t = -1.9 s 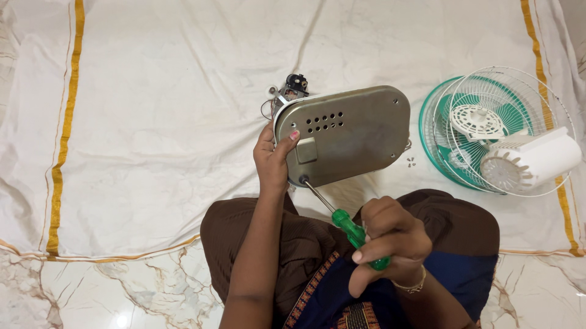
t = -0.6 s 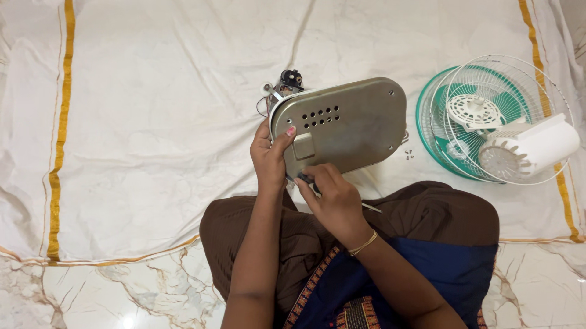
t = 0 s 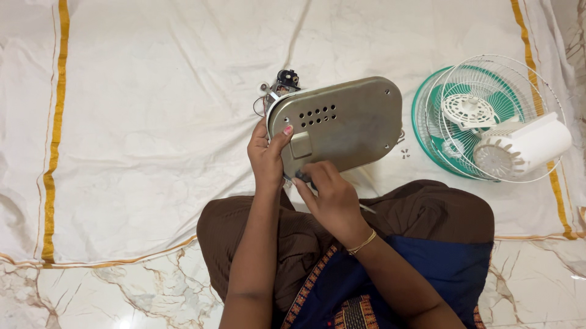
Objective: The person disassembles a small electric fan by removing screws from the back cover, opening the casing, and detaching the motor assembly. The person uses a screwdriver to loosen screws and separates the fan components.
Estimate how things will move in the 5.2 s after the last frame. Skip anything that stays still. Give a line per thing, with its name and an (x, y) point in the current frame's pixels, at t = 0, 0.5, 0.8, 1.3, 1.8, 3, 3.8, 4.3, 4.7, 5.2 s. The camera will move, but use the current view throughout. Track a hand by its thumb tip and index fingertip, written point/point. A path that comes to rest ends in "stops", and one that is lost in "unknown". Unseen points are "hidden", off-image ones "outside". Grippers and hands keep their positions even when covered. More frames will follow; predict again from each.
green-handled screwdriver: (315, 186) (314, 188) (310, 195) (309, 194) (316, 192) (406, 158) (406, 130) (400, 164) (396, 155) (394, 158)
metal base cover plate: (337, 126) (338, 128) (338, 129) (338, 130) (338, 131) (336, 136) (332, 142) (337, 139) (336, 144) (329, 160)
white fan base with motor: (274, 102) (275, 103) (275, 103) (274, 104) (275, 105) (305, 99) (310, 102) (303, 101) (299, 108) (295, 136)
black rubber foot with screw: (301, 175) (302, 177) (302, 178) (303, 179) (303, 181) hidden (400, 118) (394, 117) stops
left hand: (287, 130)/(281, 113) (288, 130)/(282, 115) (287, 131)/(281, 114) (288, 132)/(282, 115) (289, 132)/(282, 115) (291, 136)/(285, 122) (289, 139)/(282, 126) (292, 137)/(284, 120) (290, 143)/(283, 128) (265, 168)/(261, 158)
right hand: (297, 181)/(303, 170) (296, 184)/(304, 170) (301, 191)/(298, 180) (302, 191)/(299, 176) (297, 186)/(307, 177) (394, 141)/(398, 137) (404, 116)/(407, 114) (398, 123)/(379, 123) (383, 149)/(390, 124) (380, 154)/(383, 135)

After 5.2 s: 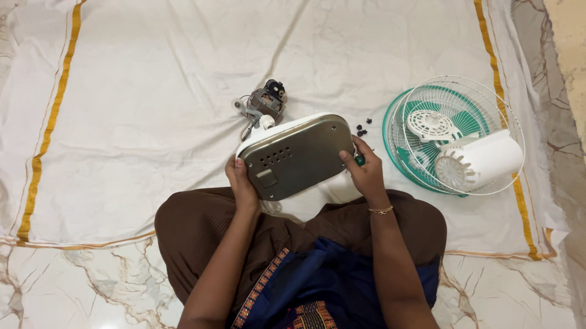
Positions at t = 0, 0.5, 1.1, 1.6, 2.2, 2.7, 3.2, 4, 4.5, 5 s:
green-handled screwdriver: (360, 160) (367, 171) hidden hidden (361, 189) stops
metal base cover plate: (297, 157) (316, 174) (323, 180) (321, 185) (321, 183) (316, 199) (333, 201) (407, 213) (440, 164) (399, 119)
white fan base with motor: (266, 133) (283, 154) (294, 171) (292, 176) (294, 174) (301, 178) (305, 174) (303, 165) (303, 161) (264, 119)
left hand: (236, 161)/(237, 154) (245, 171)/(273, 166) (277, 176)/(284, 174) (281, 178)/(281, 176) (282, 176)/(283, 174) (280, 177)/(283, 174) (275, 170)/(283, 169) (261, 161)/(271, 159) (258, 159)/(269, 156) (220, 141)/(241, 128)
right hand: (340, 152)/(346, 136) (349, 164)/(359, 145) (356, 167)/(364, 158) (365, 164)/(364, 174) (355, 170)/(361, 169) (336, 202)/(345, 178) (352, 205)/(364, 185) (416, 215)/(408, 188) (436, 166)/(428, 151) (398, 126)/(392, 112)

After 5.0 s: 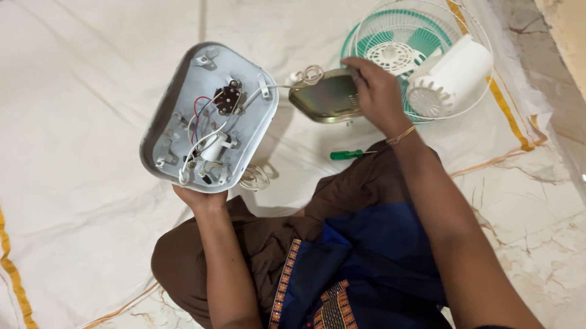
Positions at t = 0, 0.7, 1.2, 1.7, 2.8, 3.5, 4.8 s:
green-handled screwdriver: (355, 154) (355, 154) hidden hidden (289, 115) (275, 117) (253, 125)
metal base cover plate: (328, 96) (252, 129) (221, 156) stops
white fan base with motor: (211, 119) (214, 113) (207, 113) (198, 90) (202, 114) stops
left hand: (172, 161)/(189, 138) (168, 169)/(181, 147) (146, 156)/(165, 137) (119, 112)/(126, 98) (128, 133)/(123, 114) (133, 133)/(126, 115) (134, 135)/(127, 119)
right hand: (357, 75)/(344, 61) (312, 102)/(314, 80) (319, 154)/(317, 137) (325, 143)/(324, 132) (331, 131)/(349, 108) (303, 142)/(321, 115) (281, 176)/(281, 176)

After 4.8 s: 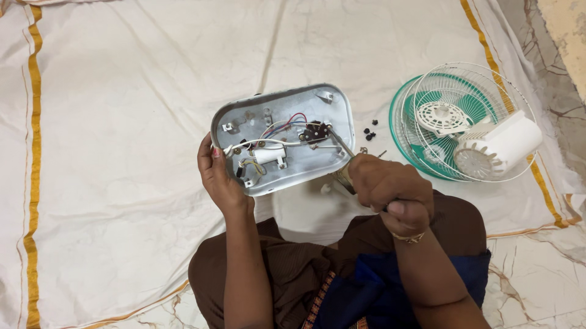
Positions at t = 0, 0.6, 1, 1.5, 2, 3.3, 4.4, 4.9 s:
green-handled screwdriver: (353, 158) (373, 156) (373, 161) (371, 154) (353, 166) (360, 171) (373, 176) (345, 227)
right hand: (392, 210)/(379, 210) (386, 169)/(411, 151) (391, 186)/(402, 173) (379, 178)/(400, 175) (376, 233)/(378, 219) (383, 233)/(391, 223) (392, 207)/(385, 190) (361, 243)/(365, 233)

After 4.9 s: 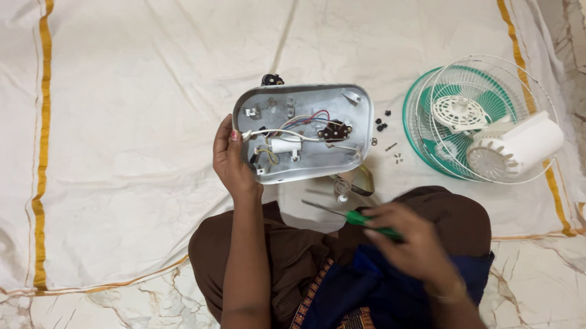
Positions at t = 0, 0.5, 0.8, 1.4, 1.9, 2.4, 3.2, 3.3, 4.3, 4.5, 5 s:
green-handled screwdriver: (354, 218) (317, 217) (318, 217) (345, 213) (308, 184) (306, 168) (314, 189) (325, 185) (320, 172) (314, 176) (311, 177)
left hand: (235, 132)/(231, 117) (232, 134)/(229, 120) (233, 134)/(230, 120) (234, 137)/(228, 125) stops
right hand: (370, 234)/(375, 226) (331, 226)/(328, 221) (326, 226)/(326, 216) (372, 234)/(396, 228) (329, 204)/(347, 198) (324, 190)/(341, 184) (330, 212)/(346, 208) (341, 207)/(362, 206) (337, 197)/(355, 198) (332, 201)/(348, 204) (324, 202)/(338, 203)

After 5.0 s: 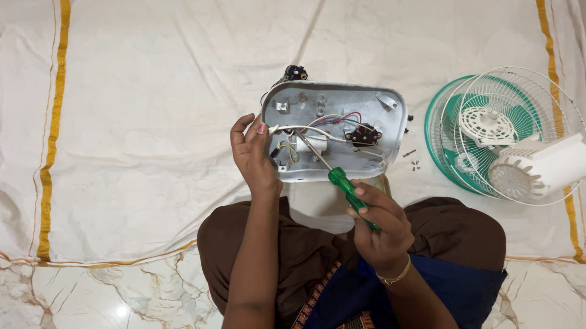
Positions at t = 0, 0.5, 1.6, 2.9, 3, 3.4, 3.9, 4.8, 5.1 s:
green-handled screwdriver: (338, 177) (367, 194) (389, 195) (364, 162) (365, 163) (366, 162) (365, 155) (363, 163) (372, 162)
right hand: (348, 204)/(364, 207) (380, 227)/(403, 232) (398, 223)/(425, 226) (336, 145)/(342, 133) (339, 145)/(343, 134) (341, 143)/(345, 134) (345, 150)/(356, 140) (352, 155)/(359, 150) (358, 153)/(367, 150)

